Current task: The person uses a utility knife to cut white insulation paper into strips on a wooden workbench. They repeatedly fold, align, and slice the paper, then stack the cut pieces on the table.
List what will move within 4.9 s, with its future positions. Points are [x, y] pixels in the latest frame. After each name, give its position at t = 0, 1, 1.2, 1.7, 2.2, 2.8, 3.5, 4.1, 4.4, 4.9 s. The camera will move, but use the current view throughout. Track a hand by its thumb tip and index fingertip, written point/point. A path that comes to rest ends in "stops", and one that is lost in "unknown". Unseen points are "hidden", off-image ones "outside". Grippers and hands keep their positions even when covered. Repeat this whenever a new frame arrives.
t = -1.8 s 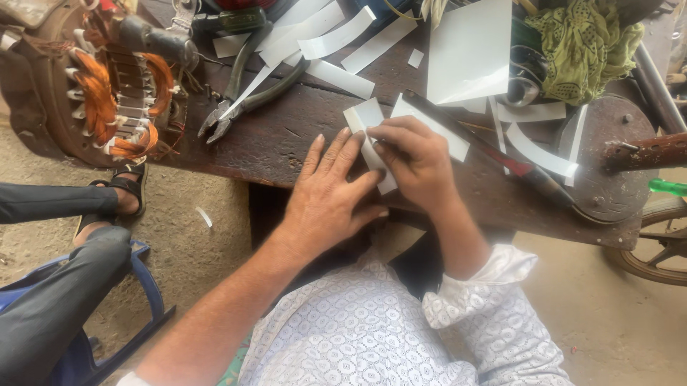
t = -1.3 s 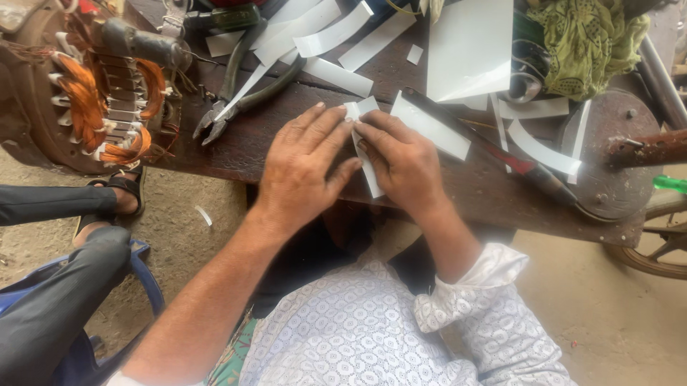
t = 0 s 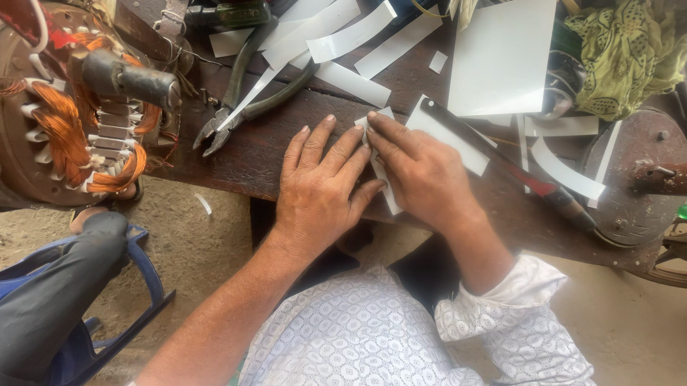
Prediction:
long blade knife with black and red handle: [510, 168] [510, 168] [510, 168] [510, 168] [510, 168] [519, 143] [501, 190] [498, 144] [490, 136] [501, 173]
folded white insulation paper: [380, 161] [380, 160] [380, 160] [387, 158] [391, 158] [391, 147] [387, 143] [390, 140] [389, 147] [390, 150]
left hand: [382, 183]/[365, 146] [384, 192]/[363, 147] [383, 191]/[364, 146] [381, 190]/[364, 147] [384, 186]/[361, 146] [382, 180]/[383, 145] [382, 178]/[374, 145] [385, 179]/[374, 145] [385, 181]/[373, 149] [380, 186]/[380, 129]
right hand: [377, 154]/[369, 130] [378, 154]/[369, 131] [377, 154]/[370, 131] [387, 172]/[384, 160] [403, 228]/[399, 218] [442, 105]/[452, 89] [407, 169]/[406, 162] [398, 108]/[400, 101] [392, 88]/[398, 84] [407, 173]/[394, 162]

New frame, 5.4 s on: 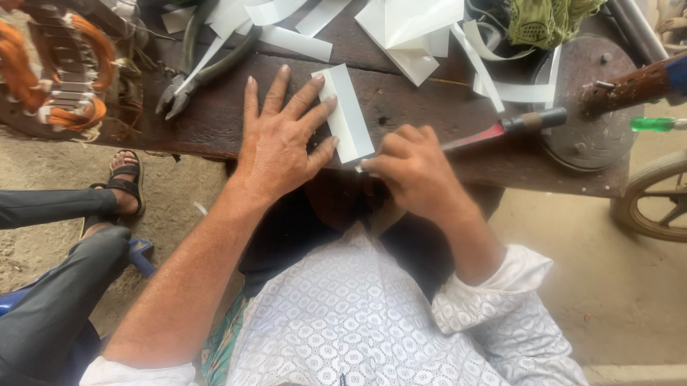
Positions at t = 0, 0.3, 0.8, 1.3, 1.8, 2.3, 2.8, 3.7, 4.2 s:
long blade knife with black and red handle: [472, 139] [490, 105] [474, 60] stops
folded white insulation paper: [343, 113] [353, 162] [331, 100] [334, 111] [332, 111] [332, 114] stops
left hand: [338, 145]/[334, 102] [342, 181]/[347, 153] [333, 126]/[299, 71] [343, 135]/[328, 108] [334, 124]/[323, 99] [338, 125]/[326, 98] [342, 135]/[326, 106] [344, 140]/[328, 113] [345, 142]/[328, 113]
right hand: [380, 173]/[368, 167] [390, 97]/[387, 86] [342, 117]/[344, 84] [337, 104]/[327, 83] [330, 108]/[323, 83] [338, 103]/[327, 80] [337, 107]/[325, 83] [337, 110]/[326, 88] [331, 117]/[325, 87]

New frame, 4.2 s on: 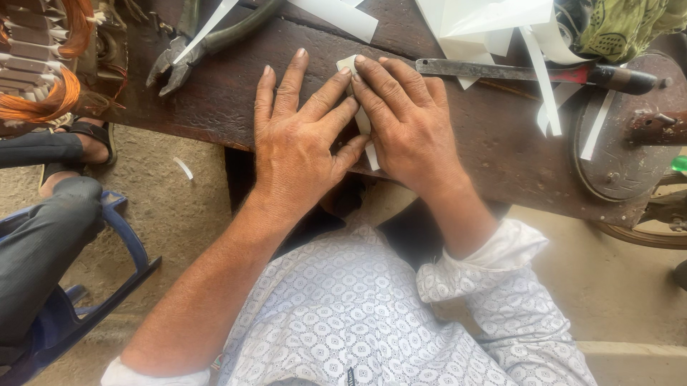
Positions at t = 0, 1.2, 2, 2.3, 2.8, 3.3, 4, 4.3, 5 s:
long blade knife with black and red handle: [537, 74] [537, 74] [537, 74] [537, 74] [537, 74] [537, 74] [537, 74] [530, 77] [522, 96]
left hand: [368, 142]/[354, 106] [364, 139]/[353, 100] [363, 141]/[350, 111] [362, 142]/[349, 112] [363, 148]/[348, 115] [367, 154]/[349, 121] [361, 149]/[355, 121] [363, 154]/[350, 120] [362, 157]/[348, 115]
right hand: [358, 112]/[357, 76] [364, 109]/[350, 76] [364, 108]/[354, 84] [366, 105]/[354, 83] [361, 105]/[356, 95] [377, 151]/[372, 141] [407, 151]/[410, 144] [426, 68]/[425, 52] [421, 116]/[418, 107]

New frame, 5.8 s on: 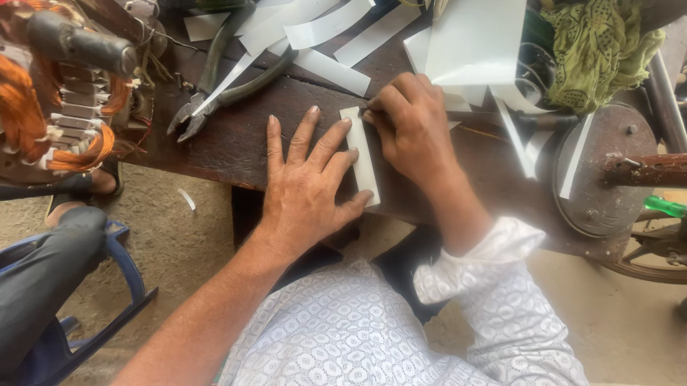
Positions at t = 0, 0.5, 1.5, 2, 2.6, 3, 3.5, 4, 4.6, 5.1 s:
long blade knife with black and red handle: [478, 118] [479, 148] [478, 201] [518, 144] [497, 138] [514, 180] [482, 241] [455, 239] [337, 278] [432, 256]
folded white insulation paper: [361, 157] [362, 157] [361, 157] [353, 176] [364, 181] [398, 192] [416, 204] [414, 207] [405, 197] [411, 173]
left hand: [368, 196]/[350, 159] [364, 191]/[349, 134] [359, 177]/[357, 147] [355, 182]/[370, 144] [358, 190]/[352, 172] [392, 193]/[379, 182] [412, 202]/[405, 191] [411, 211]/[428, 206] [386, 225]/[426, 190] [401, 169]/[444, 129]
right hand: [371, 111]/[379, 109] [379, 133]/[373, 124] [389, 226]/[377, 223] [414, 161]/[416, 158] [542, 148]/[538, 135] [551, 214]/[551, 216] [510, 250]/[525, 268] [481, 254]/[494, 279] [351, 278]/[371, 281] [462, 271]/[467, 288]

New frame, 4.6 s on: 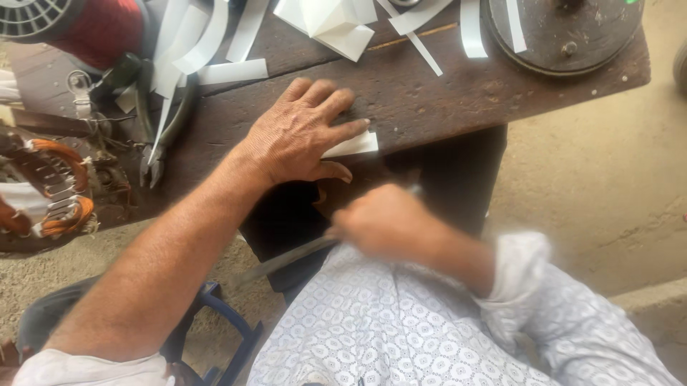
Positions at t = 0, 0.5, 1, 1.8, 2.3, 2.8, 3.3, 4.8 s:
long blade knife with black and red handle: [322, 244] [428, 186] [484, 148] [474, 144] [394, 152] [407, 155] [363, 171] [399, 212]
folded white insulation paper: [346, 145] [322, 126] [291, 105] stops
white insulation paper strip: hidden hidden [368, 141] [368, 148] [360, 148] [362, 146] [365, 146] [349, 153]
left hand: [346, 179]/[366, 128] [320, 123]/[324, 66] [366, 149]/[353, 142] [359, 158]/[378, 144] [360, 157]/[372, 147] [358, 156]/[369, 145] [357, 153]/[375, 141] [335, 149]/[341, 146]
right hand: [335, 239]/[362, 235] [451, 183]/[473, 198] [507, 149]/[519, 163] [488, 146]/[521, 154] [402, 154]/[432, 163] [420, 155]/[452, 166] [373, 174]/[401, 185] [425, 205]/[434, 208]

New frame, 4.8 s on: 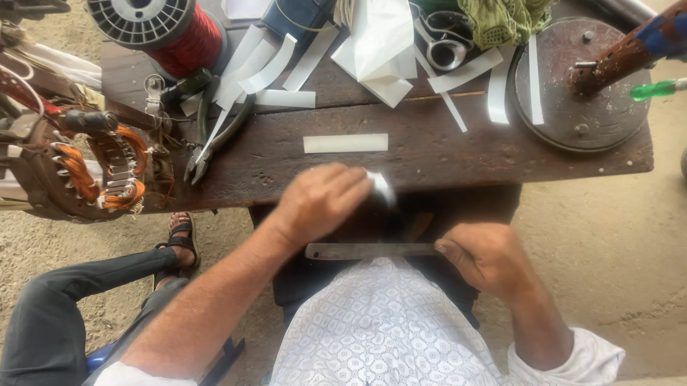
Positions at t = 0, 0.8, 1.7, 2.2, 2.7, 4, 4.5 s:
long blade knife with black and red handle: [413, 250] [489, 194] [507, 197] [497, 204] [444, 210] [488, 200] [489, 197]
folded white insulation paper: [346, 143] [393, 166] [413, 174] [404, 182] [390, 186] [393, 181] [394, 176]
white insulation paper strip: [378, 187] [300, 72] stops
left hand: [364, 182]/[370, 180] [387, 174]/[380, 162] [393, 200]/[407, 167] [382, 194]/[403, 183] [382, 194]/[400, 183] [385, 198]/[368, 177] [375, 185]/[367, 172]
right hand: [440, 246]/[447, 252] [513, 202]/[525, 218] [524, 200]/[553, 218] [514, 205]/[544, 218] [462, 215]/[492, 229] [503, 203]/[531, 221] [498, 199]/[529, 217]

